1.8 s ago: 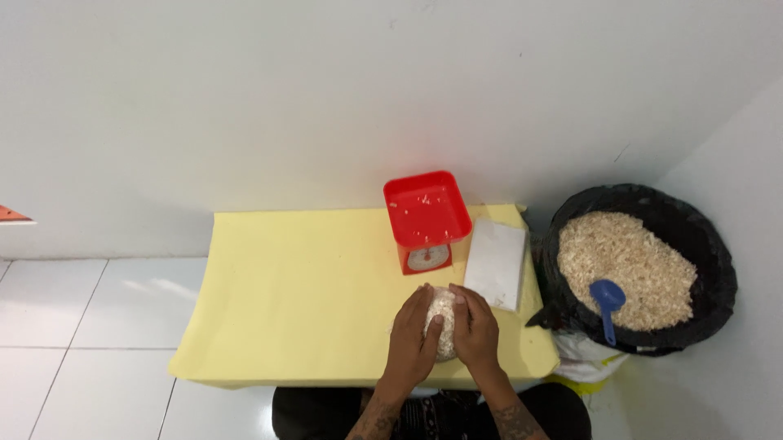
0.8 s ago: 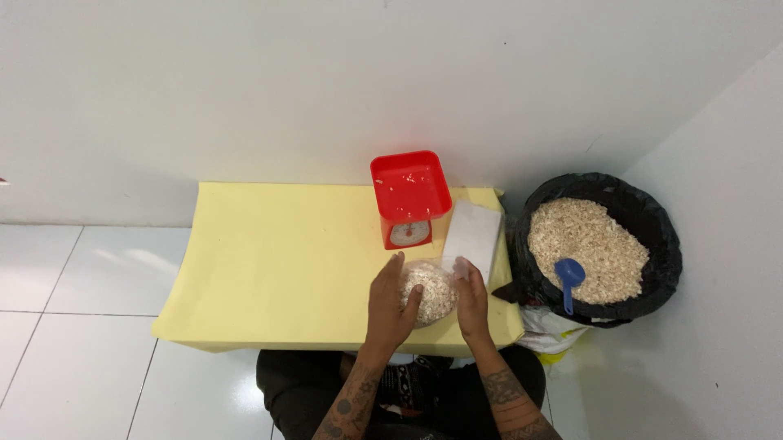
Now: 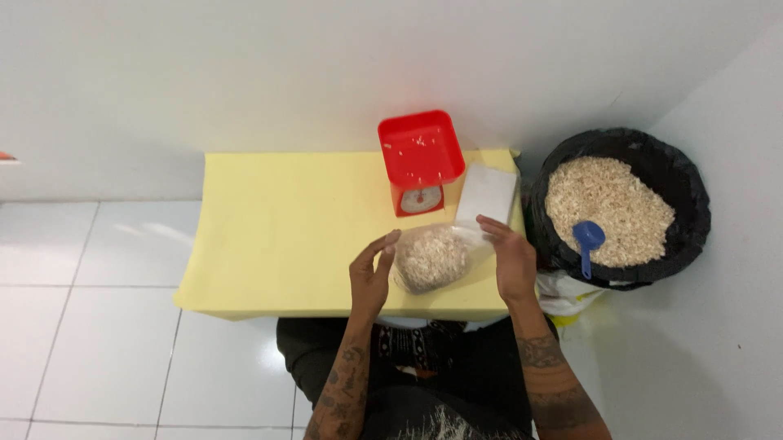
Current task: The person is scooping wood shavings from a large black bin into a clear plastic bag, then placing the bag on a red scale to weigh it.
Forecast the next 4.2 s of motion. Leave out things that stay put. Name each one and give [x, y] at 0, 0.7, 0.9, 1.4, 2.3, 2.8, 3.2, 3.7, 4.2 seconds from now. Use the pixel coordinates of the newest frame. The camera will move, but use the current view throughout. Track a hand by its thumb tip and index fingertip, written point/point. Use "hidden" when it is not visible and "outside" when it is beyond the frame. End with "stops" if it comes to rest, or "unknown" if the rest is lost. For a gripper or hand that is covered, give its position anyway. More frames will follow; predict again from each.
clear plastic bag of wood shavings: [434, 257] [429, 251] [428, 252] [431, 167] [431, 109] [434, 125] stops
red kitchen scale: [421, 163] [421, 163] [421, 163] [421, 163] [421, 163] [423, 186] [423, 194] [421, 178] [421, 178]
left hand: [393, 247]/[398, 235] [407, 296]/[390, 267] [412, 299]/[393, 264] [410, 211]/[383, 171] [402, 134]/[376, 118] [398, 153]/[394, 166] [409, 149]/[398, 165] [377, 225]/[382, 235] [388, 241]/[387, 265]
right hand: [512, 230]/[481, 221] [458, 267]/[452, 259] [459, 270]/[454, 262] [458, 193]/[452, 179] [455, 141]/[465, 126] [465, 131]/[452, 155] [457, 143]/[449, 159] [450, 223]/[460, 239] [446, 241]/[451, 260]

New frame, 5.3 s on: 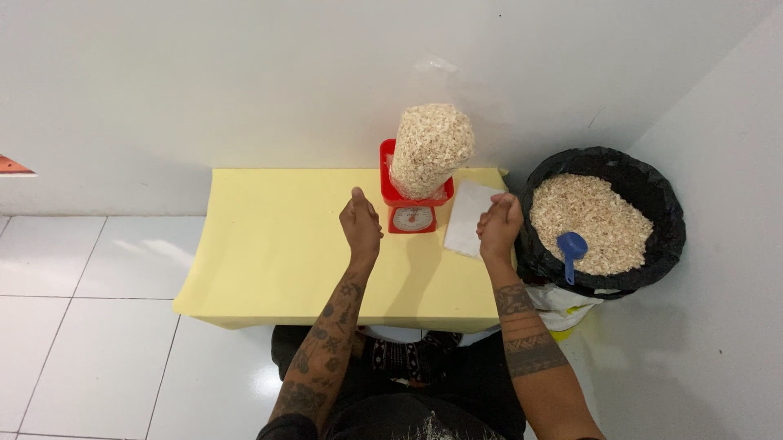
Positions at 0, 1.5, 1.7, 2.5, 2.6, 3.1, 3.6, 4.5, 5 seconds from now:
clear plastic bag of wood shavings: [431, 149] [465, 218] [454, 269] [417, 263] [422, 261] [431, 268] [431, 261] [422, 243] [434, 224]
left hand: [352, 192]/[374, 215] [463, 285]/[426, 233] [451, 325]/[414, 281] [416, 293]/[377, 258] [428, 288]/[406, 252] [415, 293]/[395, 259] [388, 272]/[396, 256] [407, 278]/[378, 260] [463, 297]/[460, 295]
right hand: [511, 199]/[494, 200] [505, 224]/[485, 210] [496, 276]/[473, 262] [474, 251]/[459, 235] [472, 253]/[463, 235] [461, 236]/[455, 235] [469, 279]/[453, 278] [456, 258]/[452, 254] [487, 289]/[485, 284]

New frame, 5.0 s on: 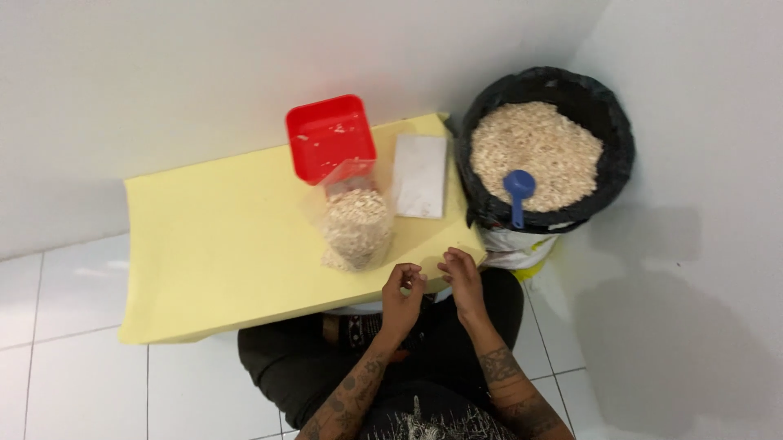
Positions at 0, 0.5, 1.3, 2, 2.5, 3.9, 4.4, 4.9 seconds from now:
blue plastic scoop: [519, 189] [519, 189] [500, 212] [483, 205] [493, 183] [558, 179] [575, 168] [539, 177]
large black bin of wood shavings: [544, 150] [529, 150] [521, 177] [522, 183] stops
left hand: [423, 273]/[420, 271] [464, 187]/[442, 167] [457, 229]/[435, 203] [457, 236]/[435, 205] stops
right hand: [449, 256]/[449, 249] [498, 243]/[512, 226] [503, 241]/[505, 230] [481, 219]/[470, 221] [507, 201]/[503, 201] [536, 196]/[527, 217] [557, 197]/[574, 194] [531, 199]/[534, 195]

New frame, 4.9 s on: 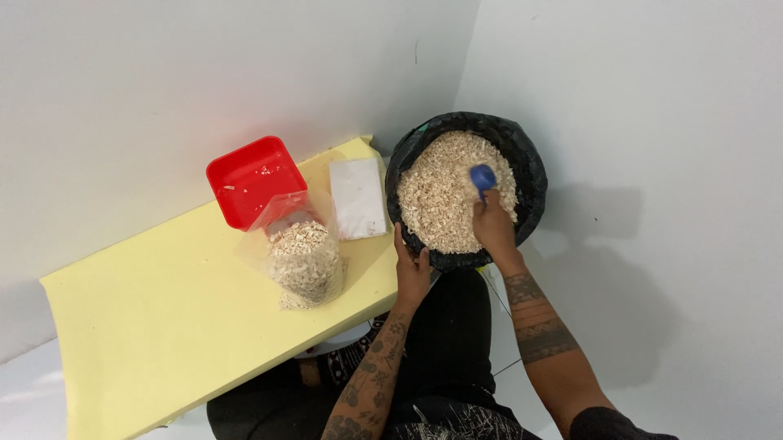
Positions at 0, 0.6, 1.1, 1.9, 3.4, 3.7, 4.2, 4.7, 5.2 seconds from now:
blue plastic scoop: [482, 180] [482, 167] [462, 171] [466, 194] [473, 208] [472, 205] [485, 204] [484, 201] [470, 201]
right hand: [481, 201]/[483, 196] [480, 191]/[485, 185] [466, 190]/[466, 186] [476, 204]/[468, 200] [494, 216]/[494, 207] [487, 216]/[488, 208] [495, 217]/[499, 205] [499, 217]/[498, 208] [484, 227]/[486, 215]

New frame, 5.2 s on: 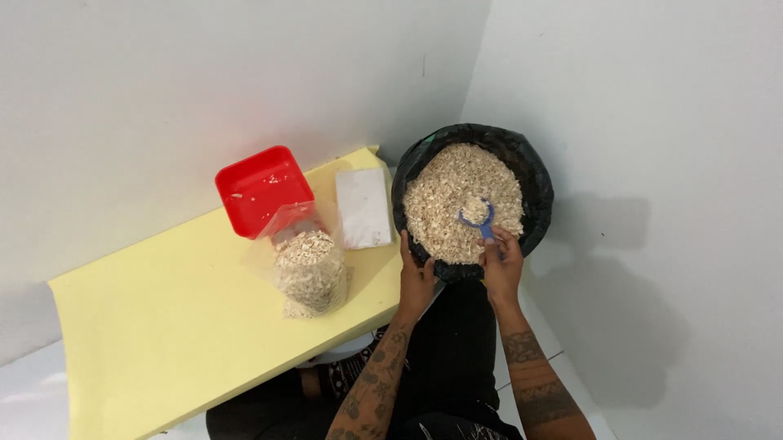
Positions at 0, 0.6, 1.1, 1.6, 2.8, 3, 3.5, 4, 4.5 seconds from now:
clear plastic bag of wood shavings: [308, 269] [308, 269] [315, 274] [312, 278] [316, 265] [317, 266] [330, 277] stops
blue plastic scoop: [477, 214] [476, 217] [436, 189] [325, 252] [318, 241] [347, 208] [473, 216] [473, 237] [468, 242]
left hand: [428, 258]/[400, 230] [430, 292]/[424, 260] [374, 310]/[369, 294] [372, 312]/[367, 299] [369, 305]/[365, 293] [369, 301]/[364, 289] [417, 321]/[420, 303] [456, 293]/[446, 249] [437, 277]/[443, 246]
right hand: [491, 240]/[493, 228] [490, 242]/[494, 230] [461, 216]/[460, 200] [362, 262]/[348, 248] [355, 252]/[348, 245] [383, 226]/[379, 214] [484, 240]/[490, 234] [479, 266]/[480, 264] [479, 269]/[471, 268]

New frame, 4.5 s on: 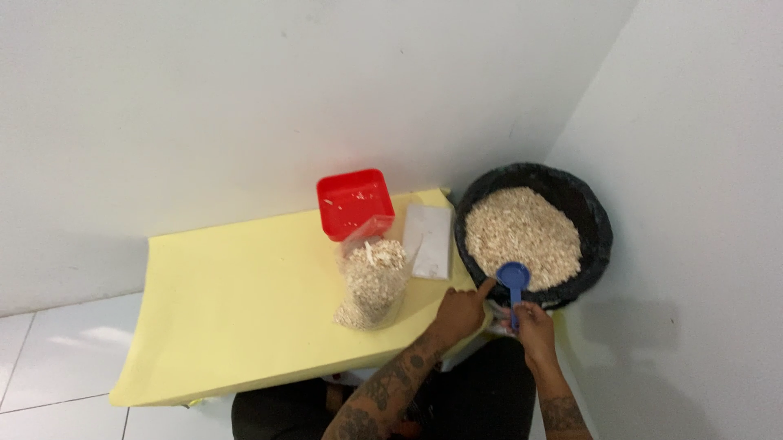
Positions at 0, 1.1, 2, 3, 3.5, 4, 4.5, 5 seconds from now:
clear plastic bag of wood shavings: [373, 280] [373, 280] [373, 280] [373, 280] [373, 280] [373, 280] [363, 270] [354, 276]
blue plastic scoop: [514, 280] [539, 240] [560, 249] [536, 280] [541, 275] [543, 249] [467, 206] [386, 256]
left hand: [477, 306]/[490, 278] [483, 314]/[496, 286] [486, 314]/[493, 286] [488, 311]/[491, 281] [483, 320]/[496, 295] [394, 287]/[397, 264] [397, 285]/[396, 276] [392, 287]/[395, 281]
right hand: [520, 309]/[512, 307] [543, 253]/[547, 244] [562, 270]/[573, 262] [536, 308]/[542, 298] [540, 303]/[546, 295] [550, 271]/[556, 263] [488, 238]/[488, 224] [412, 274]/[402, 262]

